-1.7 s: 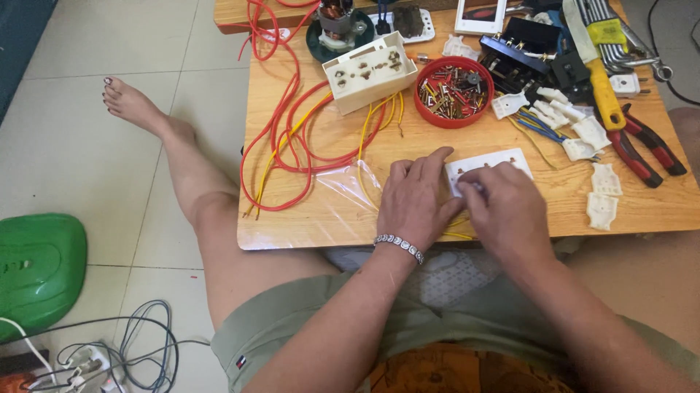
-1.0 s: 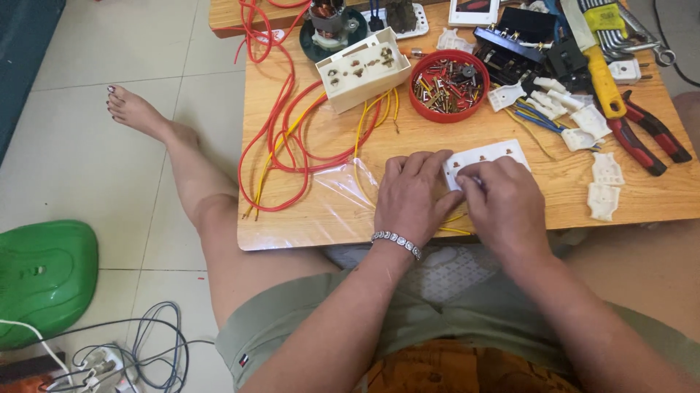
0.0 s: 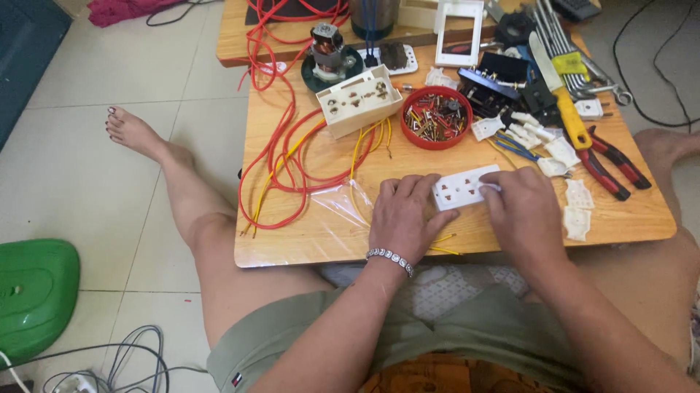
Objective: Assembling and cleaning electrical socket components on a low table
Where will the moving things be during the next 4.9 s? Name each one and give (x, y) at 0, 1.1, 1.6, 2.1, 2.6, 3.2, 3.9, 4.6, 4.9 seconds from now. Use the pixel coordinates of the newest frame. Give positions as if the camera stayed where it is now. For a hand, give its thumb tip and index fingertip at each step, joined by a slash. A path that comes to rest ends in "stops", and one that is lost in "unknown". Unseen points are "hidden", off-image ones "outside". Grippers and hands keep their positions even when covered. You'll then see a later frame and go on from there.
white three-outlet socket cover: (468, 187) (473, 184) (466, 184) (470, 182) (462, 183) (470, 191) (468, 188) (463, 202) (462, 202)
small white tissue wad: (489, 187) (500, 183) (477, 183) (504, 150) (469, 175) (496, 174) (498, 172) (447, 190) (443, 192)
left hand: (453, 217)/(437, 178) (454, 203)/(442, 177) (452, 200)/(438, 185) (449, 206)/(436, 186) (452, 202)/(436, 184) (442, 205)/(436, 193) (442, 203)/(434, 176) (466, 229)/(437, 182) (453, 224)/(435, 187)
right hand: (485, 194)/(484, 182) (483, 181)/(487, 168) (476, 190)/(467, 173) (511, 153)/(509, 142) (470, 176)/(471, 168) (498, 177)/(497, 170) (502, 177)/(501, 165) (456, 194)/(457, 179) (447, 207)/(449, 193)

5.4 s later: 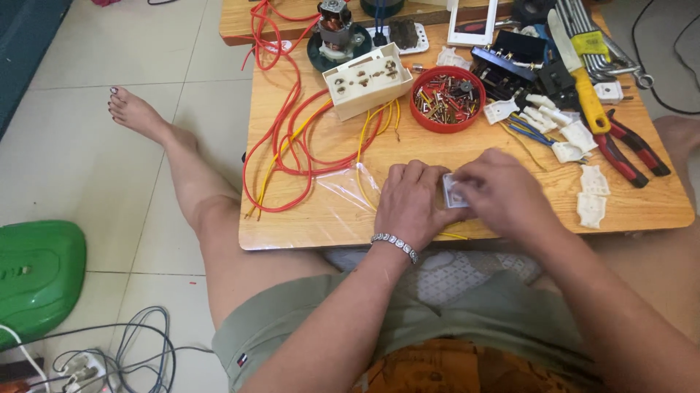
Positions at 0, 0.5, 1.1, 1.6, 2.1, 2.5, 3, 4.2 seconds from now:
white three-outlet socket cover: (464, 191) (462, 189) (466, 189) (467, 188) (476, 183) (476, 182) (479, 183) (470, 176)
small white tissue wad: (455, 186) (456, 186) (462, 183) (467, 184) (473, 192) (479, 198) hidden (493, 164)
right hand: (461, 190)/(459, 181) (455, 195)/(454, 184) (465, 194)/(464, 176) (466, 190)/(469, 184) (482, 194)/(477, 188) (476, 205)/(477, 200) (462, 208)/(462, 202) (498, 168)/(503, 164)

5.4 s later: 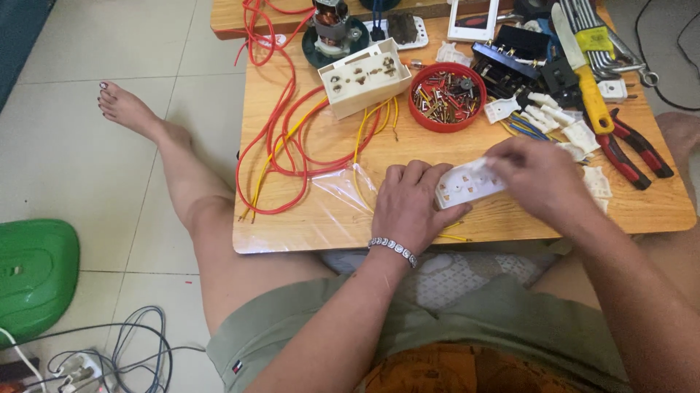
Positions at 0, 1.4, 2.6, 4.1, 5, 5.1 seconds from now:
white three-outlet socket cover: (471, 182) (465, 186) (467, 202) (458, 191) stops
small white tissue wad: (480, 165) hidden (467, 180) (458, 181) (450, 180) (451, 180)
left hand: (466, 207)/(447, 166) (466, 214)/(445, 173) (478, 224)/(454, 161) (463, 216)/(455, 163) stops
right hand: (495, 166)/(492, 164) (481, 183)/(482, 182) (478, 185)/(468, 173) (465, 191)/(461, 177) (457, 189)/(455, 180) (457, 189)/(455, 183)

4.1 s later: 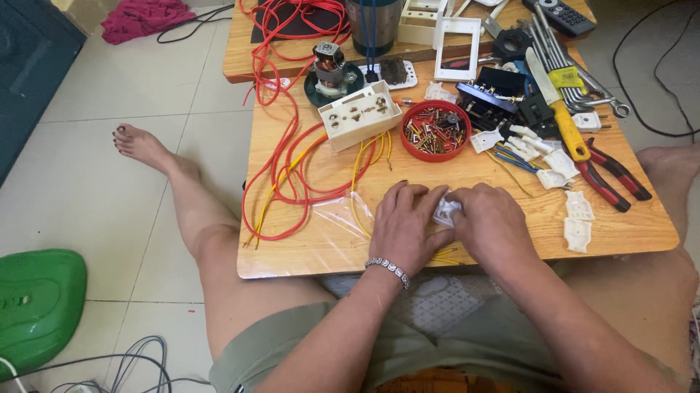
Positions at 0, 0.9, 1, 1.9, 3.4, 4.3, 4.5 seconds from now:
right hand: (455, 214)/(451, 201) (448, 212)/(445, 204) (447, 213)/(445, 207) (442, 213)/(448, 208) (444, 209)/(448, 206) (441, 217)/(440, 207) (447, 222)/(444, 208)

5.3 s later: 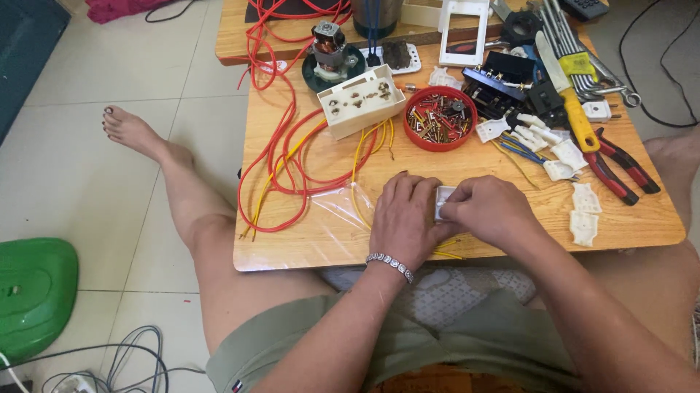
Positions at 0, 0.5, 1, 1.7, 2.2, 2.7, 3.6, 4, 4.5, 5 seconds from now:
right hand: (447, 214)/(453, 213) (448, 215)/(444, 205) (444, 212)/(447, 206) (456, 211)/(448, 201) (444, 214)/(443, 203) (442, 209)/(444, 201) (444, 213)/(444, 203) (442, 215)/(440, 205) (447, 212)/(444, 202) (441, 210)/(447, 210)

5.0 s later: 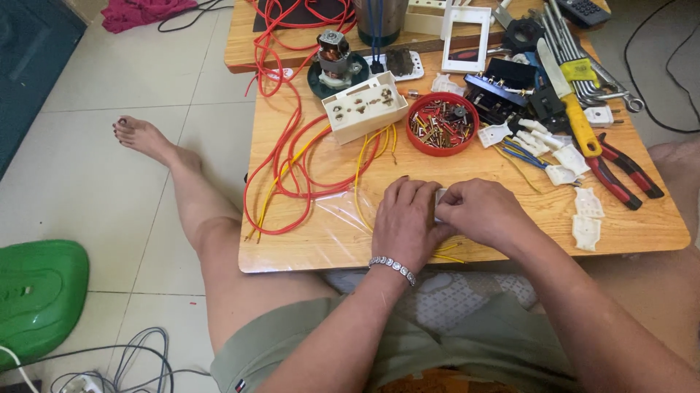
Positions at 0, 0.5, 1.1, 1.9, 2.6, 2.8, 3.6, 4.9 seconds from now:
white three-outlet socket cover: (442, 203) (443, 203) (443, 207) (475, 208) (475, 209) (476, 207) (474, 210) (460, 191)
small white tissue wad: (440, 196) (440, 203) (438, 201) (442, 204) (443, 196) (443, 193) (440, 202) (486, 174)
left hand: (452, 230)/(439, 188) (455, 230)/(438, 187) (455, 230)/(438, 188) (444, 220)/(437, 188) (444, 222)/(436, 189) (444, 220)/(436, 189) (443, 213)/(432, 199) (460, 225)/(433, 175)
right hand: (441, 212)/(447, 213) (445, 217)/(444, 210) (442, 216)/(443, 209) (441, 214)/(446, 204) (445, 205)/(451, 200) (444, 202)/(452, 198) (444, 210)/(451, 205) (492, 181)/(491, 172)

